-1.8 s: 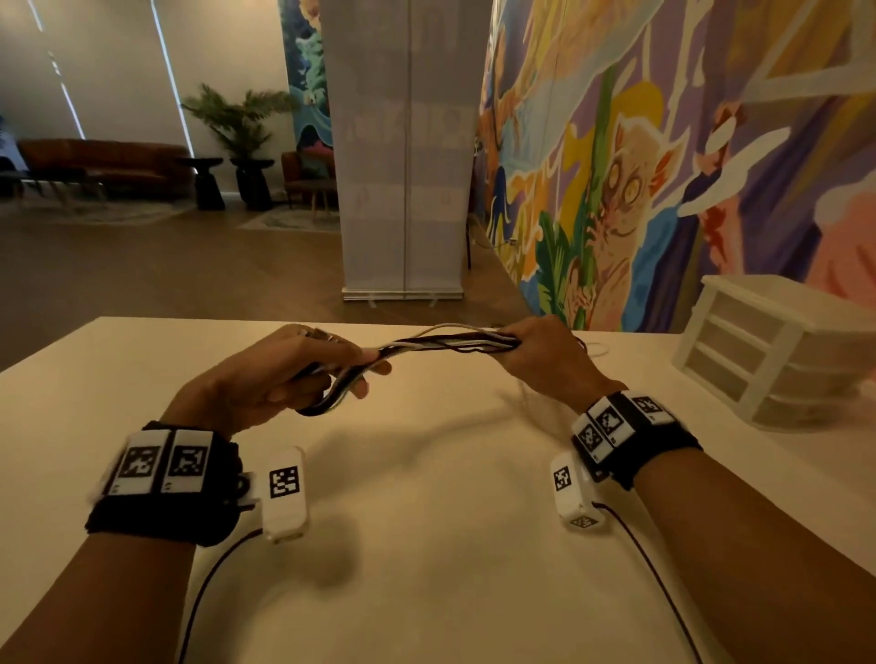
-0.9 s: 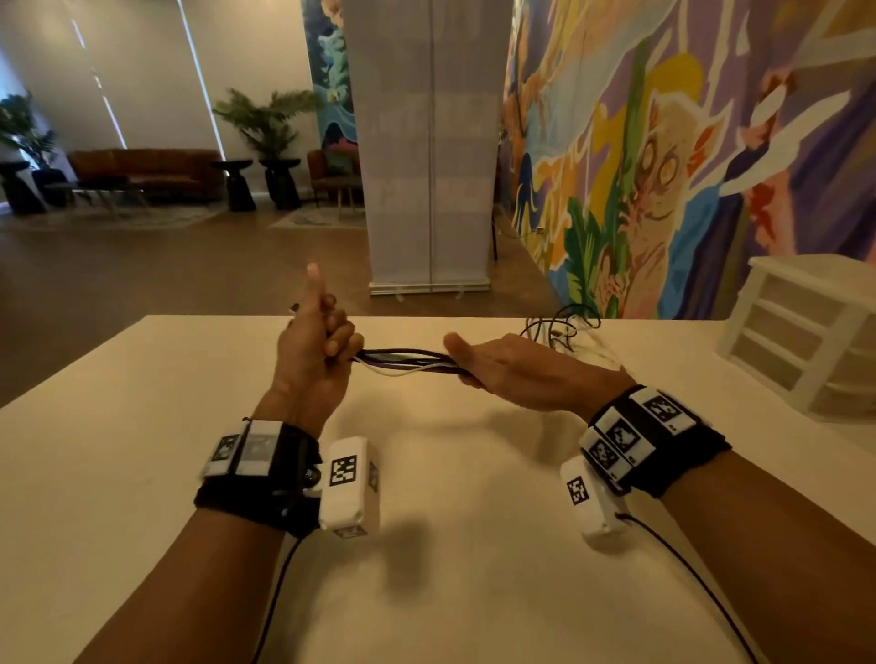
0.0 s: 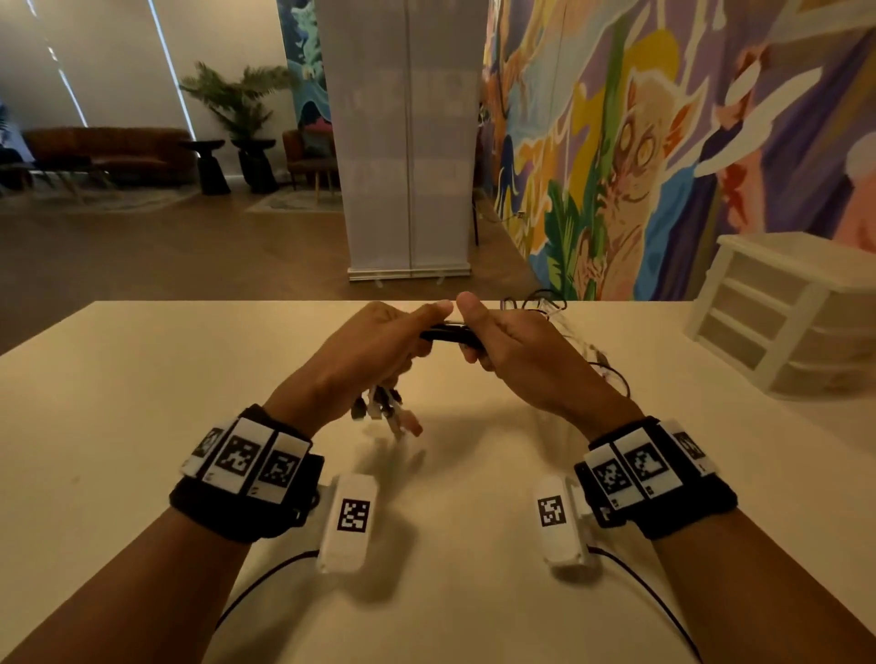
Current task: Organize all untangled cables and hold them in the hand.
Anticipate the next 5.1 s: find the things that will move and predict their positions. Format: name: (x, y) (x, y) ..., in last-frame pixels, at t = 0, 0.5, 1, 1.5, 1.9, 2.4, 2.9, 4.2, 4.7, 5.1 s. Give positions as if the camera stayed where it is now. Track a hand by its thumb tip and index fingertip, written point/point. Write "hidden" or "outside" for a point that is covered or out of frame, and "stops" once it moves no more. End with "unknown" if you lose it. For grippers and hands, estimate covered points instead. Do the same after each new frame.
bundle of black and white cables: (449, 333) (435, 355) (453, 365) (390, 291) (377, 288) (377, 275) (362, 308) (425, 370) (473, 364) (431, 307)
left hand: (448, 299)/(430, 362) (375, 342)/(355, 380) (441, 300)/(465, 388) (312, 261)/(314, 316) (299, 273)/(300, 325) (297, 278)/(302, 326) (297, 275)/(295, 327) (361, 377)/(339, 406) (470, 334)/(475, 350) (385, 271)/(383, 330)
right hand: (472, 295)/(470, 363) (507, 314)/(528, 363) (467, 317)/(470, 376) (506, 311)/(521, 293) (579, 262)/(555, 284) (645, 215)/(625, 201) (549, 303)/(568, 324) (453, 381)/(479, 384) (464, 374)/(467, 387) (472, 342)/(486, 337)

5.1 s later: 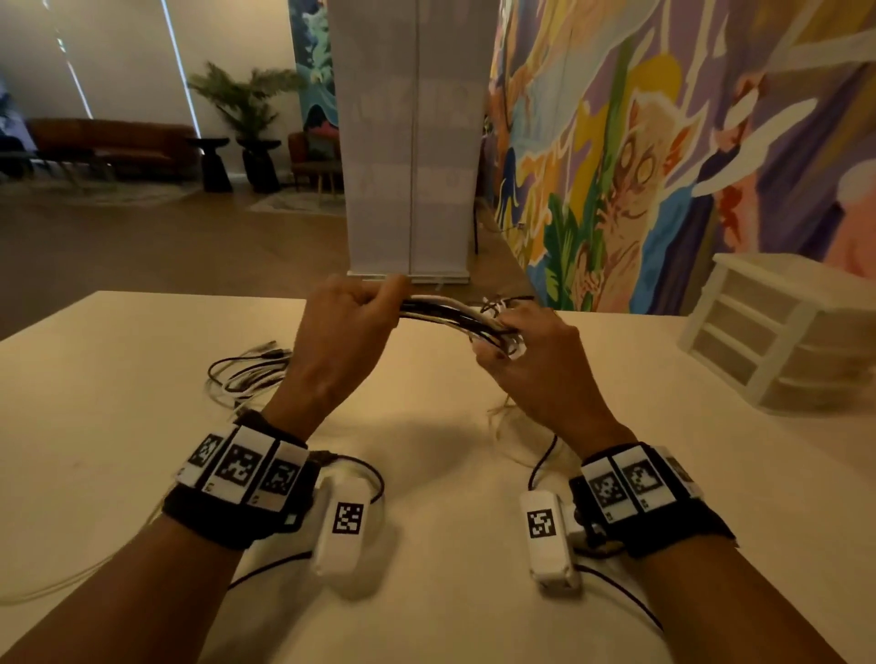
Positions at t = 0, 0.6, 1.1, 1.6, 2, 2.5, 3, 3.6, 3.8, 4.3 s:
bundle of black and white cables: (438, 309) (403, 268) (424, 328) (425, 404) (299, 420) (473, 248) (460, 315) (457, 271) (399, 247) (395, 253)
left hand: (396, 271)/(391, 329) (320, 241)/(334, 298) (368, 298)/(360, 344) (476, 328)/(462, 338) (527, 339)/(515, 380) (412, 185)/(403, 236) (394, 272)/(385, 309) (431, 233)/(422, 276) (349, 203)/(340, 243) (325, 201)/(311, 234)
right hand: (475, 345)/(488, 341) (490, 295)/(497, 314) (515, 345)/(510, 342) (535, 374)/(520, 361) (522, 367)/(520, 343) (530, 305)/(548, 330) (526, 360)/(554, 360) (441, 325)/(438, 320) (473, 297)/(452, 321) (522, 367)/(485, 340)

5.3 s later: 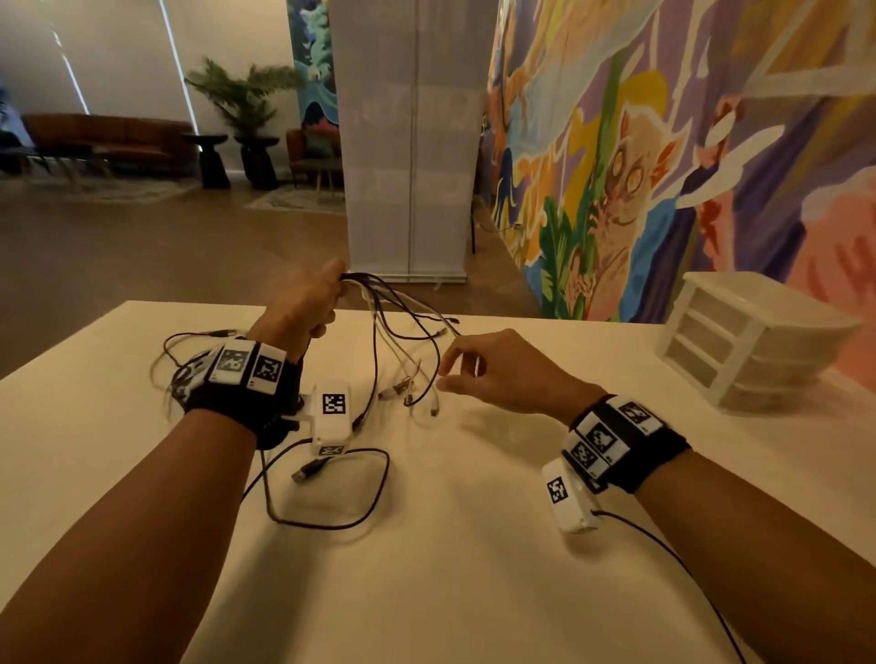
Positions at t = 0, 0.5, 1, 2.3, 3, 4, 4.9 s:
bundle of black and white cables: (370, 288) (360, 286) (353, 290) (400, 294) (482, 309) (448, 360) (438, 349)
left hand: (341, 263)/(349, 289) (334, 264)/(342, 291) (324, 270)/(335, 294) (386, 273)/(380, 306) (449, 293)/(444, 340) (435, 348)/(431, 372) (407, 336)/(399, 374)
right hand: (435, 383)/(446, 375) (401, 368)/(409, 372) (420, 377)/(399, 380) (375, 338)/(380, 292) (561, 307)/(537, 273) (435, 387)/(438, 366) (439, 340)/(479, 362)

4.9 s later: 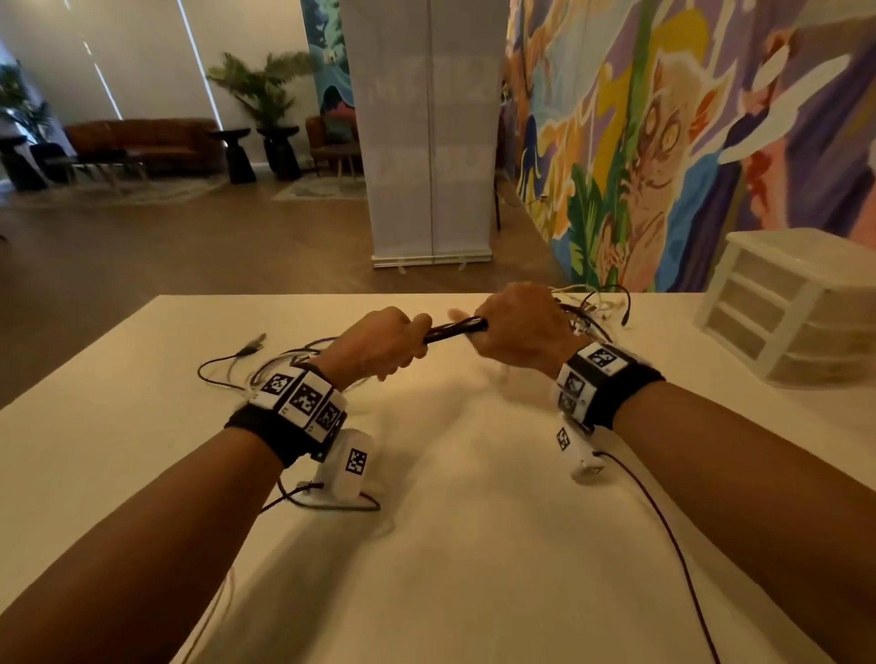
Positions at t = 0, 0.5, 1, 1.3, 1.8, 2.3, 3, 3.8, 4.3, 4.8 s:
bundle of black and white cables: (454, 329) (430, 309) (452, 315) (428, 317) (436, 313) (544, 335) (557, 322) (583, 323) (602, 335) (602, 351)
left hand: (421, 317)/(415, 357) (413, 299)/(416, 328) (411, 294)/(404, 342) (406, 293)/(403, 338) (405, 305)/(389, 352) (411, 305)/(402, 346) (393, 344)/(410, 345) (428, 329)/(435, 348) (430, 312)/(434, 321) (393, 292)/(413, 322)
right hand: (456, 319)/(499, 341) (419, 361)/(436, 317) (485, 306)/(506, 315) (423, 358)/(435, 297) (459, 300)/(484, 318) (408, 338)/(414, 323) (433, 344)/(444, 289) (445, 331)/(447, 282) (441, 326)/(457, 317) (432, 327)/(453, 364)

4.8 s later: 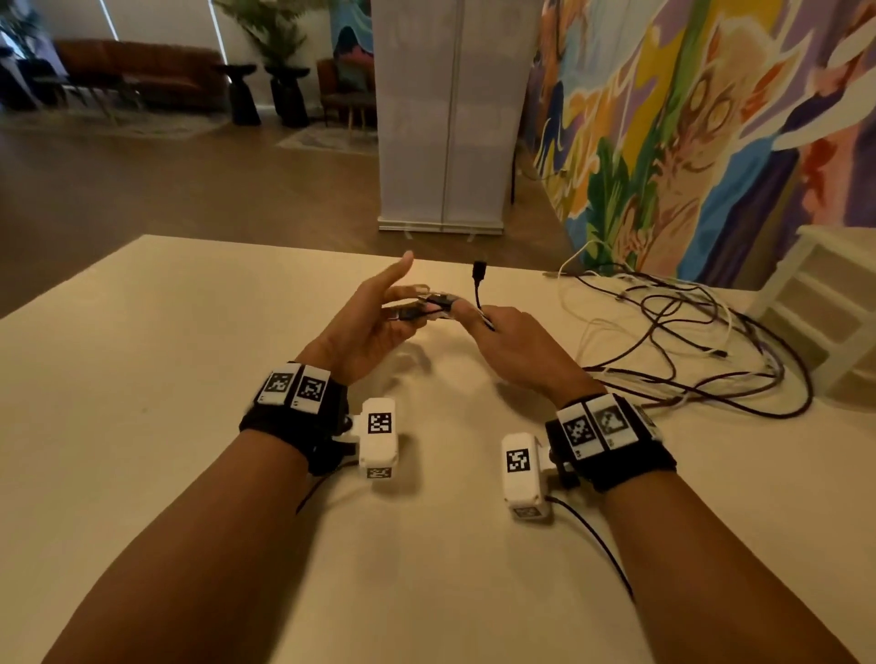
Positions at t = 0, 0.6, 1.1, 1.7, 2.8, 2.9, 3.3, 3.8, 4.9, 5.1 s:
bundle of black and white cables: (657, 349) (637, 359) (645, 358) (646, 362) (665, 353) (674, 357) (688, 358) (689, 360) (686, 354) (687, 353)
left hand: (417, 255)/(434, 293) (411, 283)/(436, 306) (439, 278)/(439, 318) (401, 249)/(448, 305) (465, 294)/(479, 329) (457, 295)/(479, 339) (490, 330)/(487, 334) (502, 390)/(495, 381) (479, 290)/(514, 339) (484, 288)/(522, 340)
right hand: (458, 301)/(475, 345) (458, 321)/(438, 356) (470, 308)/(451, 348) (462, 314)/(454, 345) (539, 299)/(541, 305) (564, 289)/(562, 315) (578, 281)/(579, 319) (592, 277)/(583, 316) (583, 273)/(581, 313) (576, 261)/(579, 313)

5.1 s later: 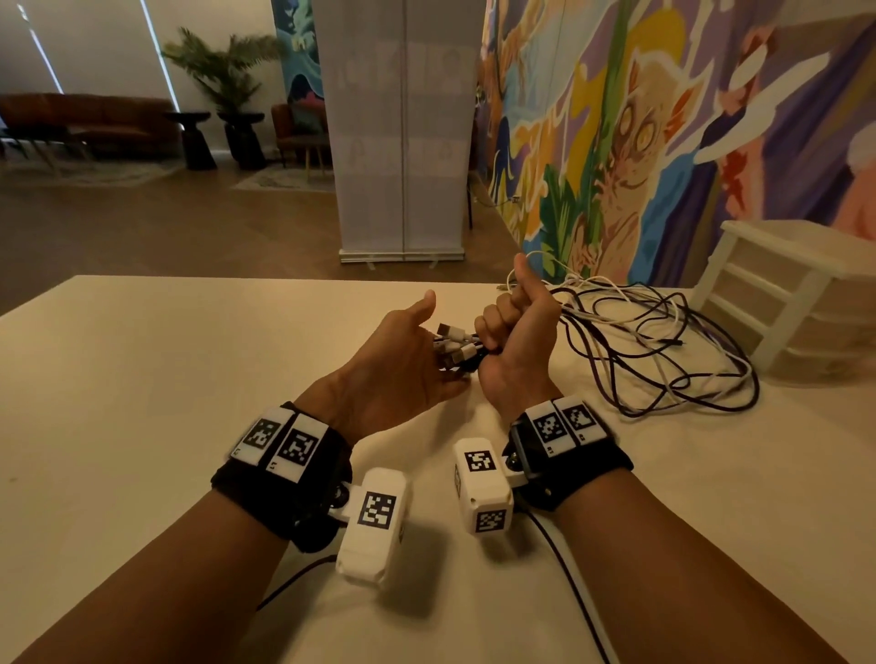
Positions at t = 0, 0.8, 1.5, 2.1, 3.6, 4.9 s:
bundle of black and white cables: (630, 342) (633, 340) (578, 289) (455, 323) (404, 345) (332, 338)
left hand: (429, 296)/(474, 346) (454, 327)/(473, 342) (448, 265)/(482, 301) (448, 273)/(427, 325) (476, 266)/(488, 289) (445, 293)/(449, 349)
right hand: (517, 263)/(524, 313) (540, 270)/(524, 317) (422, 338)/(481, 361) (492, 261)/(519, 303) (507, 287)/(474, 320) (522, 283)/(499, 294)

